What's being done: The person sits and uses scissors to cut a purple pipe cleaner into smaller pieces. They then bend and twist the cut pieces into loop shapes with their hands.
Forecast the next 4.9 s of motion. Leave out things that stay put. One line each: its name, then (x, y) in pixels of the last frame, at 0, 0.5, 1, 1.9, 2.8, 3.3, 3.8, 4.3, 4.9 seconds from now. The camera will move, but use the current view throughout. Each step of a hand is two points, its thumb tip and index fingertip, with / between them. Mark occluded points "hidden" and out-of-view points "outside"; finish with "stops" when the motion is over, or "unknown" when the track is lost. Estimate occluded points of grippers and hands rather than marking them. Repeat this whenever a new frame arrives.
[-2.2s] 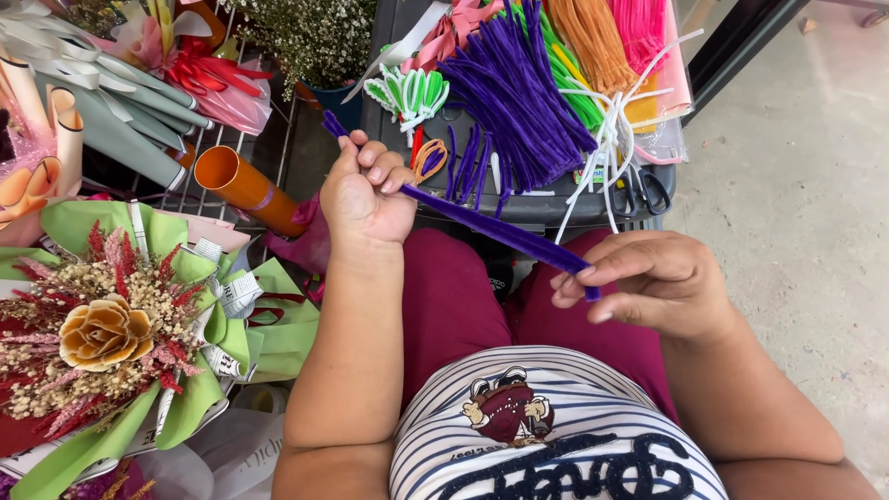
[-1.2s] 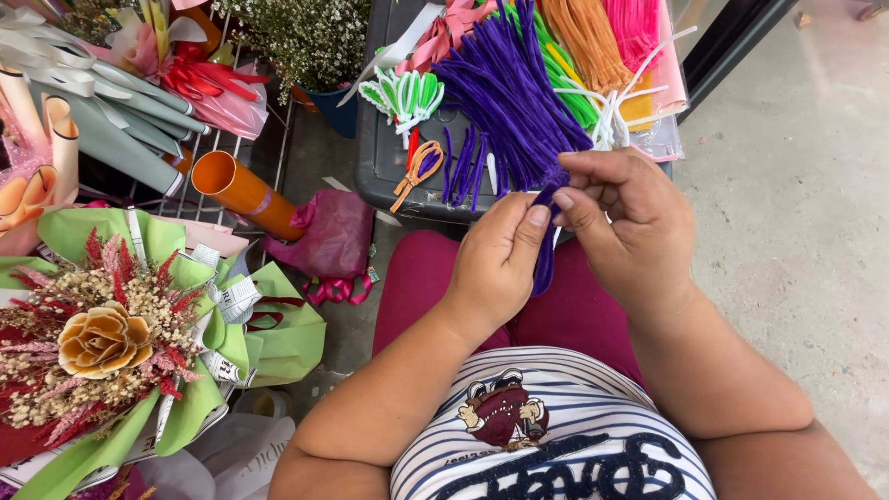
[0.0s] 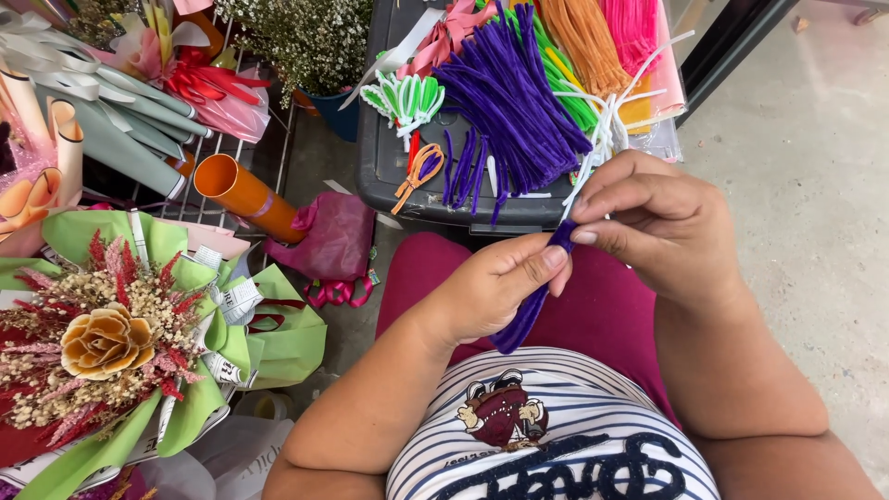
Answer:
small bunch of purple pipe cleaners: (536, 285) (535, 252) (470, 201) (461, 205) (504, 245) (482, 249) (479, 245) (471, 235) (473, 233)
black-handled scissors: (627, 179) (627, 179) (627, 179) (627, 179) (627, 179) (632, 170) (632, 172) (631, 193) (664, 214)
left hand: (560, 253)/(557, 293) (537, 219)/(551, 242) (433, 168)/(474, 182) (320, 155)/(366, 157) (506, 239)/(513, 261) (475, 216)/(505, 251) (466, 201)/(502, 237) (479, 211)/(498, 225) (477, 212)/(502, 231)
right hand: (573, 234)/(581, 215) (583, 215)/(586, 148) (525, 262)/(493, 278) (533, 220)/(533, 224) (634, 172)/(647, 155) (638, 191)/(657, 165) (628, 188)/(656, 165) (633, 207)/(639, 181) (661, 269)/(688, 187)

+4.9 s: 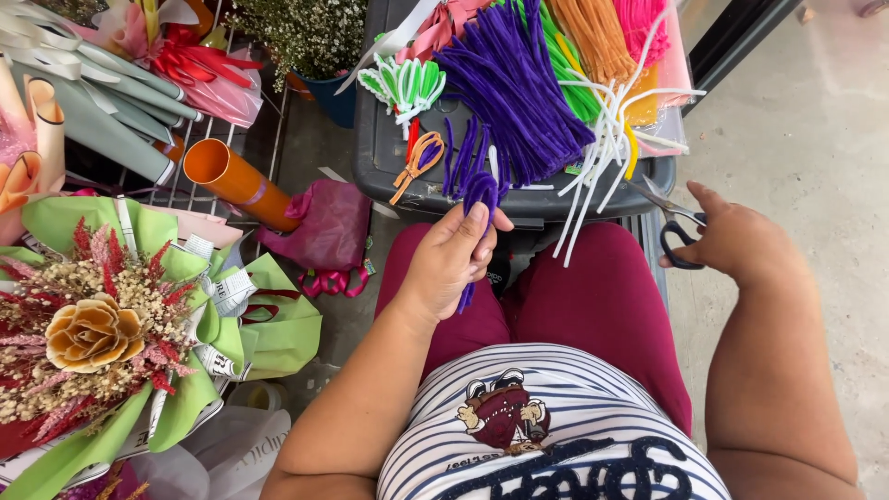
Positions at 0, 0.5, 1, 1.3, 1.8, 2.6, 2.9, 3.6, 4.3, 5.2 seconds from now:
small bunch of purple pipe cleaners: (475, 229) (480, 221) (457, 194) (482, 206) (503, 225) (455, 255) (458, 257) (482, 263) (449, 151) (455, 162)
black-handled scissors: (674, 212) (690, 202) (532, 279) (542, 262) (551, 254) (664, 169) (636, 159) (620, 177) stops
left hand: (480, 207)/(506, 228) (486, 204)/(513, 219) (452, 190)/(490, 202) (486, 209)/(500, 231) (485, 219)/(514, 242) (461, 234)/(474, 246) (467, 233)/(476, 235) (496, 243)/(500, 243) (460, 161)/(451, 151) (479, 280)/(484, 268)
right hand: (664, 267)/(694, 182) (676, 266)/(682, 198) (566, 325)/(511, 282) (574, 304)/(514, 266) (610, 283)/(519, 276) (647, 188)/(665, 192) (621, 190)/(649, 164) (501, 288)/(497, 287) (513, 270)/(506, 272) (541, 237)/(550, 208)

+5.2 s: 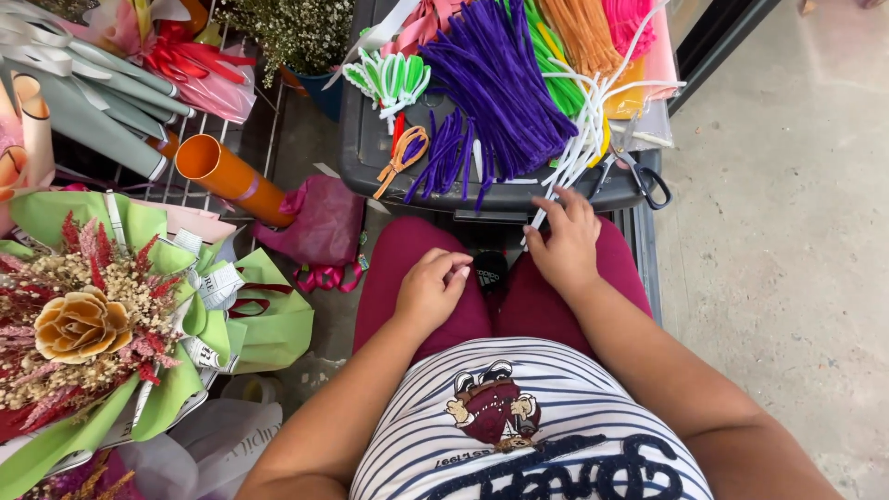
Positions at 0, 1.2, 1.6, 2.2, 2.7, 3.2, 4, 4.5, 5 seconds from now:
single orange pipe cleaner: hidden hidden hidden (583, 23) (570, 77) (544, 118) (567, 122) (560, 119) (550, 99)
left hand: (463, 274)/(469, 262) (465, 261)/(474, 258) (461, 260)/(470, 256) (461, 261)/(470, 257) (462, 262)/(469, 258) (435, 231)/(444, 223) (412, 181)/(410, 182) (421, 178)/(415, 177) (439, 164)/(434, 161)
right hand: (527, 231)/(536, 201) (587, 58)/(609, 24) (586, 60)/(589, 64) (598, 36)/(597, 34) (593, 132)/(591, 133) (536, 216)/(542, 212) (570, 195)/(561, 196) (571, 198)/(575, 182) (554, 166)/(571, 138)

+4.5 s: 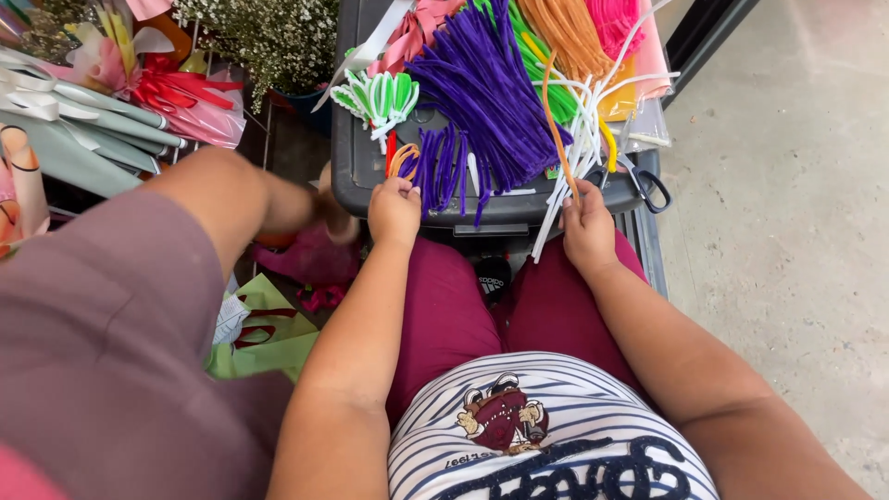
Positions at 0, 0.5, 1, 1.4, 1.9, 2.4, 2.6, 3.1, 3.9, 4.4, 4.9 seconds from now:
single orange pipe cleaner: (551, 124) (540, 103) (544, 118) stops
short purple pipe cleaner piece: hidden (430, 144) (501, 199) (552, 214) (558, 226) (551, 235) (549, 238) (545, 245) (515, 225) (504, 244) (501, 248)
short purple pipe cleaner piece: hidden hidden hidden hidden hidden hidden hidden (423, 135) (479, 232) (472, 231) (469, 236)
left hand: (416, 192)/(410, 191) (433, 177)/(428, 174) (489, 225)/(485, 218) (456, 209)/(456, 206) (408, 180)/(402, 173) (431, 188)/(424, 186) (426, 183)/(425, 185) (417, 170)/(425, 163) (489, 256)/(492, 261) stops
right hand: (569, 201)/(571, 184) (549, 170)/(564, 140) (535, 189)/(524, 177) (551, 186)/(528, 194) (555, 202)/(533, 209) (544, 214)/(524, 221) (542, 216)/(523, 224) (560, 204)/(534, 221) (556, 224)/(548, 214) (498, 271)/(496, 274) (497, 272)/(495, 284)

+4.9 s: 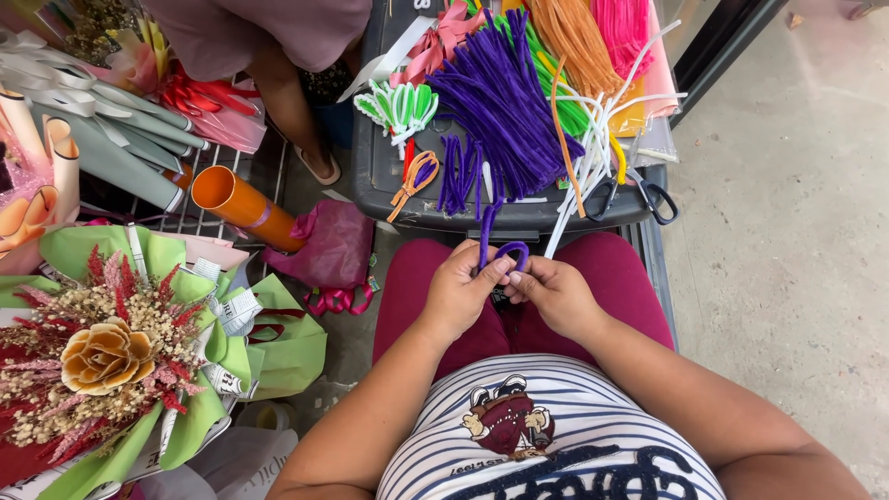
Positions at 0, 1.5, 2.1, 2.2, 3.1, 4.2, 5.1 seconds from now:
short purple pipe cleaner piece: (515, 249) (509, 262) (494, 274) (491, 272) (495, 288) (510, 269) (522, 241)
short purple pipe cleaner piece: (486, 235) (486, 252) (473, 260) (469, 258) (413, 240) (492, 267) (497, 263)
left hand: (504, 258)/(506, 260) (515, 270)/(511, 254) (517, 303)/(517, 290) (514, 297)/(515, 287) (448, 239)/(456, 250) (491, 278)/(492, 286) (482, 278)/(485, 274)
right hand: (510, 272)/(507, 284) (514, 276)/(527, 289) (516, 308)/(517, 327) (515, 307)/(517, 326) (515, 311)/(520, 331) (522, 274)/(526, 276) (536, 260)/(540, 260)

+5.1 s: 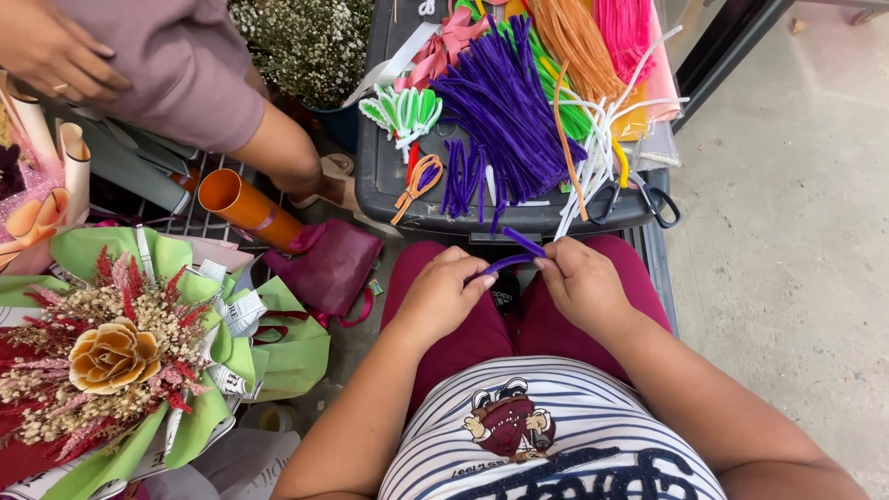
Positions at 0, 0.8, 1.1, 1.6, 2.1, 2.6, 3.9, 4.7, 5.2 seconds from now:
short purple pipe cleaner piece: (525, 243) (526, 247) (536, 243) (534, 244) (524, 251) (513, 259) (517, 245) (515, 252) (509, 255)
short purple pipe cleaner piece: (500, 264) (499, 249) (503, 247) (505, 244) (501, 244) (493, 252) (496, 260) (493, 258) (486, 263)
left hand: (486, 279)/(489, 275) (500, 258)/(507, 261) (519, 270)/(518, 255) (503, 268)/(502, 263) (514, 270)/(514, 261) (509, 285)/(508, 268) (512, 274)/(505, 267) stops
right hand: (540, 261)/(543, 262) (532, 266)/(529, 273) (536, 261)/(528, 266) (533, 265)/(527, 270) (531, 268)/(529, 273) (521, 278)/(519, 282) (513, 276)/(508, 289) (522, 273)/(521, 280) (516, 276)/(518, 289)

